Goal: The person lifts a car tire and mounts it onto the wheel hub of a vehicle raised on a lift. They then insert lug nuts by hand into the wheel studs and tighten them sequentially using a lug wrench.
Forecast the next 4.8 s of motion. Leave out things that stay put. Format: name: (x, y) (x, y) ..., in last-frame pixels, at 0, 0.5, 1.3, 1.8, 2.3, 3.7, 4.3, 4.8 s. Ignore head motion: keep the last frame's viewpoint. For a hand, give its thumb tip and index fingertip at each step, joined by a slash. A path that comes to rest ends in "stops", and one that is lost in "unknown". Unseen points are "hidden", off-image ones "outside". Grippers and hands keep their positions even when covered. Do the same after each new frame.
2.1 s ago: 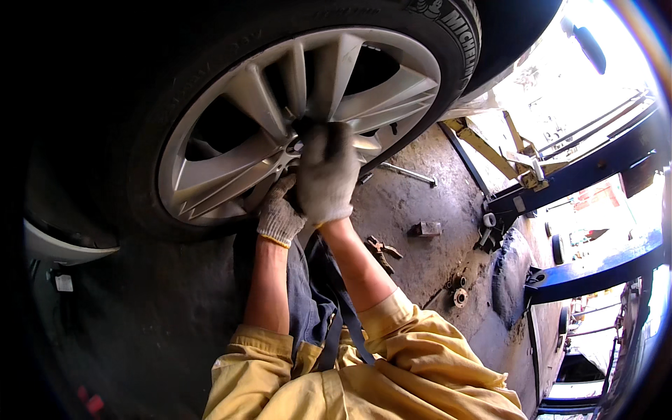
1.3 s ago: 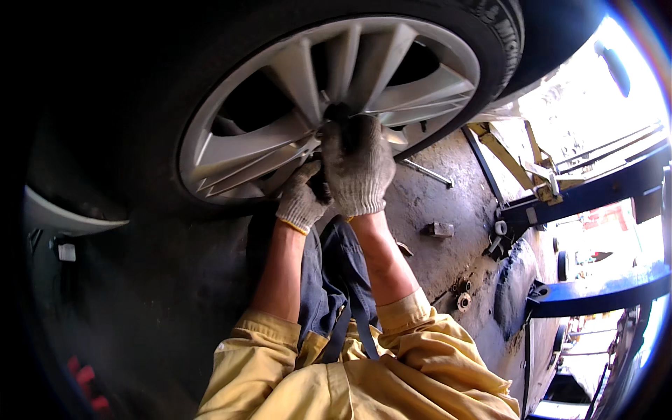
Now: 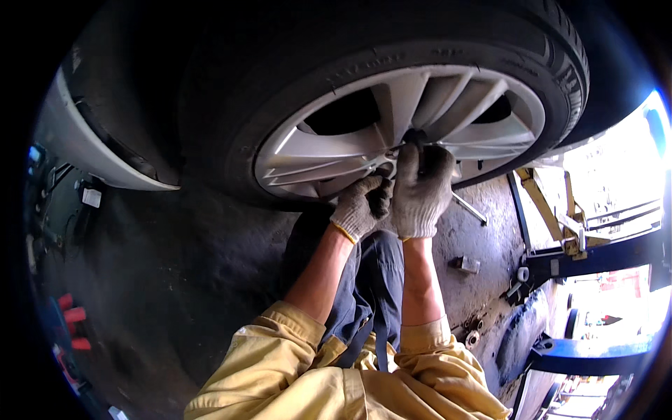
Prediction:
car wheel with silver rim: (407, 150) (407, 148) (400, 151) (397, 150) (398, 146) (396, 150) (396, 149) (385, 146)
left hand: (377, 178)/(385, 172) (379, 175)/(382, 170) (378, 177)/(384, 173) (373, 173)/(381, 172) (371, 171)/(376, 171) (362, 172)/(379, 175) (391, 180)/(394, 188) (341, 157)/(350, 155)
right hand: (408, 147)/(419, 149) (404, 146)/(417, 152) (403, 144)/(412, 146) (413, 139)/(402, 144) (413, 139)/(399, 149) (383, 232)/(387, 241) (389, 228)/(370, 240) (362, 161)/(356, 164)

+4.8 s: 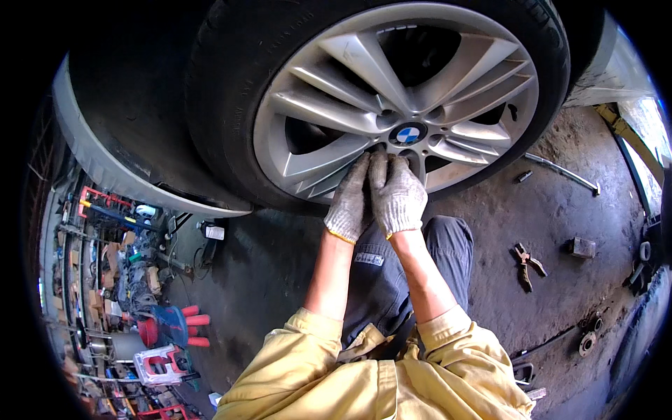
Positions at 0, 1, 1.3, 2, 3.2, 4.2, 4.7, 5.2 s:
car wheel with silver rim: (407, 134) (408, 134) (407, 134) (380, 129) (340, 149) (370, 120) (362, 136) (371, 131)
black lug socket: (405, 195) (381, 164) (379, 165) (360, 157) (353, 184) hidden hidden hidden
dark deep socket: (523, 176) (523, 176) (523, 176) (523, 176) (523, 176) hidden hidden (531, 330)
long chrome lug wrench: (563, 171) (563, 171) (563, 171) (563, 171) (563, 171) (563, 181) (552, 281) (545, 333)
orange-handled pliers: (526, 264) (526, 264) (526, 264) (534, 264) (529, 312) (523, 328) (520, 337) (520, 337)
small wooden block: (582, 248) (582, 248) (582, 248) (582, 248) (582, 248) (582, 248) (572, 294) (558, 351)
left hand: (363, 159)/(380, 154) (361, 158)/(386, 155) (373, 154)/(398, 154) (349, 149)/(363, 146) (319, 181)/(323, 167) (324, 168)/(330, 177) (337, 158)/(345, 173) (347, 147)/(363, 160)
right hand: (378, 158)/(386, 160) (379, 180)/(396, 168) (373, 178)/(390, 168) (522, 282)/(525, 283) (515, 302)/(517, 299) (532, 170)/(532, 169) (522, 271)/(523, 272) (523, 321)/(527, 320)

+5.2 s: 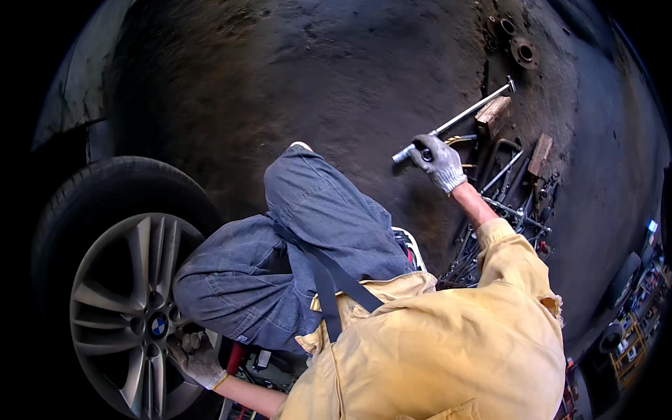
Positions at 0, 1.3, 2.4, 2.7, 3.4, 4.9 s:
car wheel with silver rim: (158, 324) (156, 309) (155, 296) (154, 304) (153, 312) (153, 320)
black lug socket: hidden (180, 331) (172, 317) (173, 316) (174, 314) hidden
dark deep socket: (426, 154) (412, 150) hidden hidden (245, 329) hidden
long chrome lug wrench: (455, 120) (441, 125) stops
left hand: (169, 344)/(175, 335) (173, 348)/(180, 328) (159, 318)/(169, 317) (163, 325)/(169, 327) (178, 342)/(165, 334) (172, 335)/(168, 330)
right hand: (412, 151)/(416, 141) (408, 150)/(414, 139) (172, 323)/(162, 309) (170, 311)/(173, 303) (178, 317)/(169, 307) (182, 312)/(170, 305)

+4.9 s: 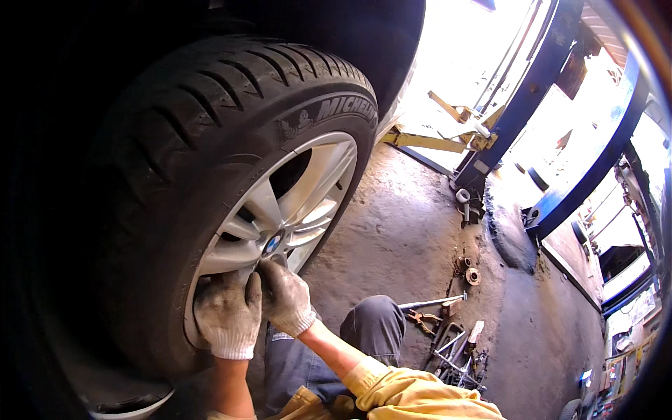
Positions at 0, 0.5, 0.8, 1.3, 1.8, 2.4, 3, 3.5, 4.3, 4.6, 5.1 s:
left hand: (255, 277)/(238, 272) (262, 265)/(237, 250) (252, 266)/(231, 264) (252, 266)/(231, 261) (250, 268)/(230, 265) (248, 271)/(233, 272) (246, 273)/(229, 274) (248, 271)/(229, 278) (250, 273)/(231, 276) stops
right hand: (258, 282)/(263, 264) (261, 267)/(265, 258) (258, 284)/(260, 266) (262, 275)/(262, 267) (259, 273)/(262, 267) (260, 271)/(266, 261) (260, 267)/(267, 258) (263, 268)/(264, 260) (257, 274)/(261, 262) stops

